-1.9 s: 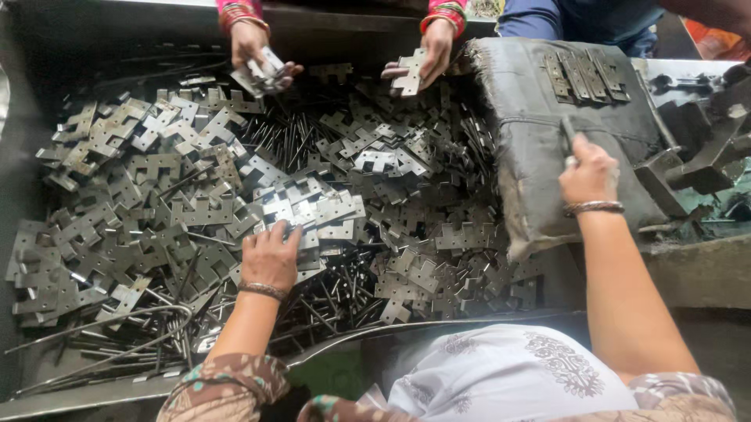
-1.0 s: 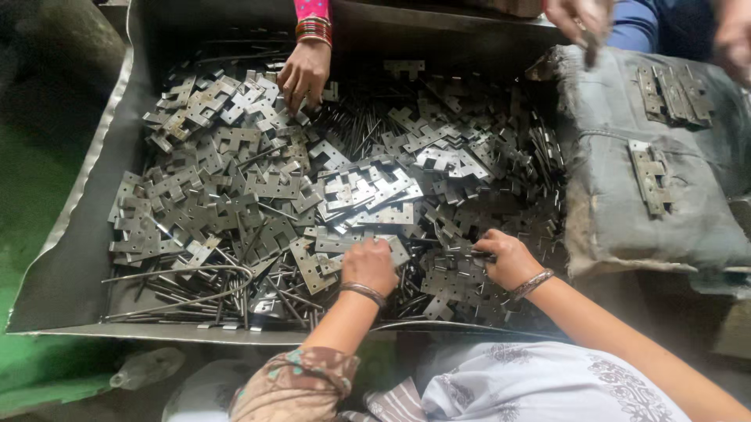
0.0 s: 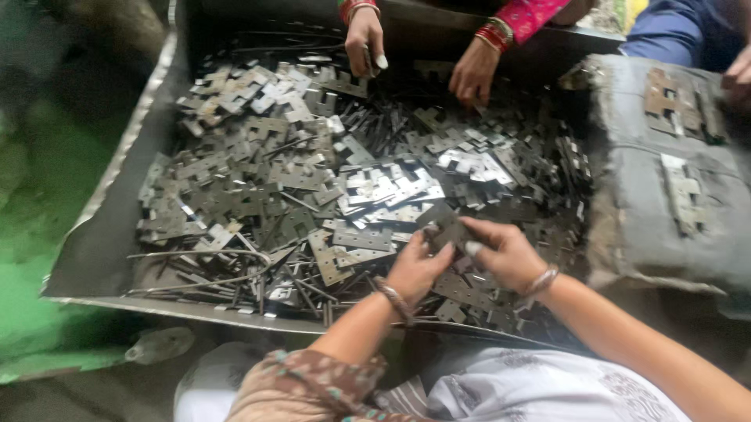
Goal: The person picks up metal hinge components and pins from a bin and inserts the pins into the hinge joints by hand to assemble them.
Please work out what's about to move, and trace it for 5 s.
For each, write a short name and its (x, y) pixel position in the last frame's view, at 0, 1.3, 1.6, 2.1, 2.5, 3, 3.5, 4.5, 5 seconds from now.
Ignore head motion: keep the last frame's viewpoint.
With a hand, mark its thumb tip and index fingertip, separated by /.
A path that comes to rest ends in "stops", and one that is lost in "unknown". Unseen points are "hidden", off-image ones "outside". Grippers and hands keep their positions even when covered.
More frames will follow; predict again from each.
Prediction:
notched steel hinge leaf: (441, 231) (719, 201) stops
notched steel hinge leaf: (448, 234) (723, 204) (723, 204) (723, 204) (723, 204) hidden hidden hidden hidden
notched steel hinge leaf: (361, 239) (422, 263) (433, 269) (410, 251) (424, 243) outside (748, 205) stops
notched steel hinge leaf: hidden (480, 265) (493, 246) (503, 229) (435, 249) outside outside outside hidden
notched steel hinge leaf: hidden hidden hidden hidden (367, 251) (372, 256) (336, 219) (385, 239) (430, 242)
notched steel hinge leaf: hidden hidden hidden hidden hidden hidden hidden (526, 233) (443, 249)
left hand: (431, 240)/(438, 235) (426, 271)/(412, 262) (419, 270)/(418, 267) (402, 227)/(412, 223) (425, 237)/(443, 245) (362, 277)/(367, 252) (346, 218)/(347, 202) (385, 216)/(395, 217) (429, 245)/(443, 245)
right hand: (466, 256)/(452, 226) (496, 276)/(478, 262) (506, 254)/(499, 238) (507, 217)/(502, 193) (449, 273)/(429, 237) (742, 205)/outside (556, 225)/(545, 216) (527, 218)/(526, 204) (459, 269)/(440, 228)

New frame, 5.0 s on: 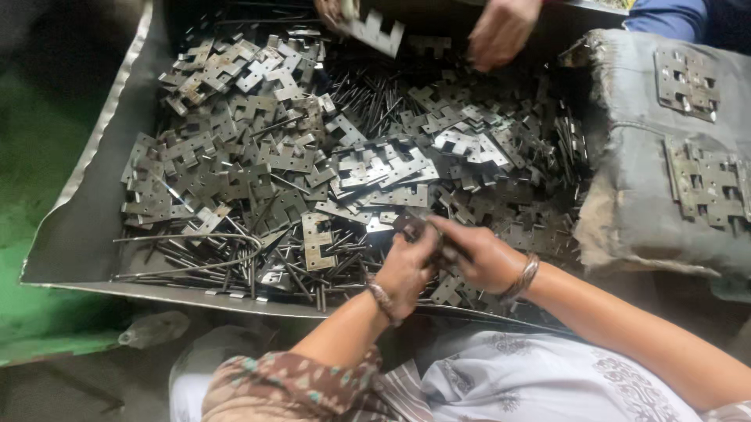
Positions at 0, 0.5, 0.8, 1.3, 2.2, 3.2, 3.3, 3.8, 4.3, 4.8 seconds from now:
notched steel hinge leaf: (417, 230) (664, 126) (659, 151) (652, 167) stops
notched steel hinge leaf: (429, 237) (681, 128) (673, 153) (660, 165) stops
notched steel hinge leaf: (318, 240) (306, 223) (313, 228) (334, 215) (344, 223) (499, 184) (614, 151) outside (729, 194) hidden
notched steel hinge leaf: hidden hidden hidden (440, 253) (453, 246) (502, 194) (614, 160) outside (733, 196) hidden
notched steel hinge leaf: hidden hidden hidden hidden hidden hidden hidden (364, 182) (337, 143) (478, 201)
left hand: (416, 232)/(431, 232) (315, 241)/(288, 221) (322, 243)/(290, 221) (327, 225)/(321, 189) (349, 230)/(349, 225) (413, 214)/(410, 199) (381, 203)/(370, 178) (370, 204)/(372, 195) (343, 175)/(331, 159) (355, 246)/(355, 245)
right hand: (446, 257)/(427, 215) (640, 161)/(653, 114) (622, 183)/(636, 150) (442, 244)/(427, 202) (469, 256)/(464, 238) (528, 208)/(522, 174) (628, 188)/(637, 155) (743, 183)/(743, 166) (490, 248)/(473, 233) (505, 209)/(501, 194)

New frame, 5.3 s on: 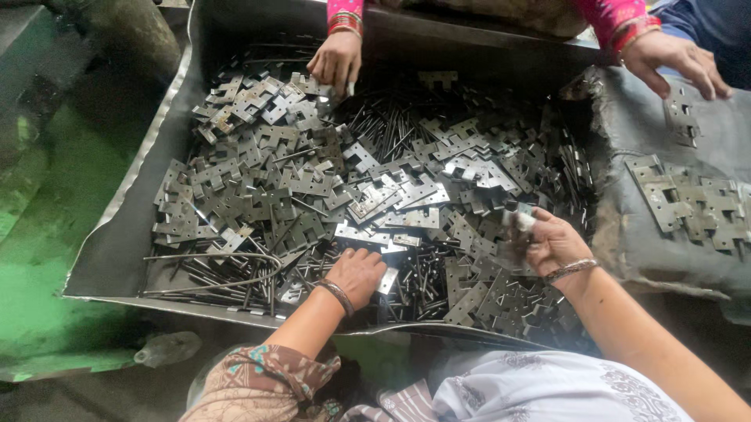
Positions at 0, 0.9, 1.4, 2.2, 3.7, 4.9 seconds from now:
notched steel hinge leaf: (516, 232) (464, 217) (723, 188) (717, 192) hidden hidden
notched steel hinge leaf: hidden hidden (359, 201) (408, 257) (450, 236) (695, 174)
notched steel hinge leaf: hidden hidden hidden (499, 276) (461, 255) (701, 178)
left hand: (371, 279)/(375, 275) (431, 261)/(446, 252) (347, 223)/(340, 210) (396, 269)/(396, 261) (443, 228)/(467, 239) (383, 234)/(380, 218)
right hand: (523, 223)/(518, 210) (487, 237)/(472, 205) (743, 199)/outside (518, 288)/(507, 280) (471, 269)/(457, 227) (516, 262)/(492, 232)

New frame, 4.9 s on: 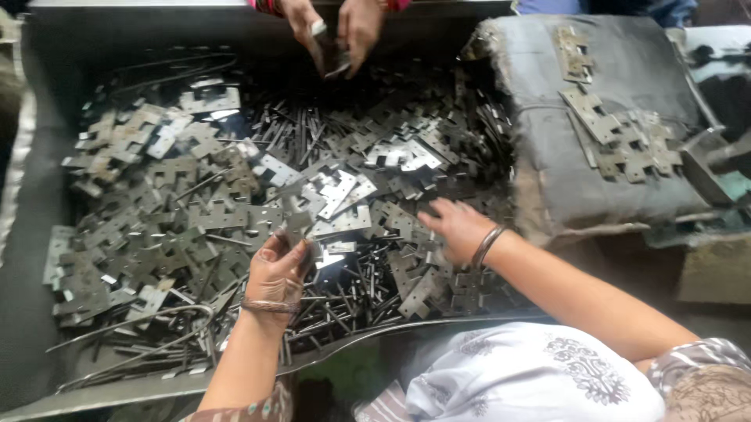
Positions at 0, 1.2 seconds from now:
notched steel hinge leaf: (293, 230) (306, 255)
left hand: (308, 243)/(304, 226) (301, 228)/(315, 225)
right hand: (452, 234)/(424, 210) (421, 217)/(413, 196)

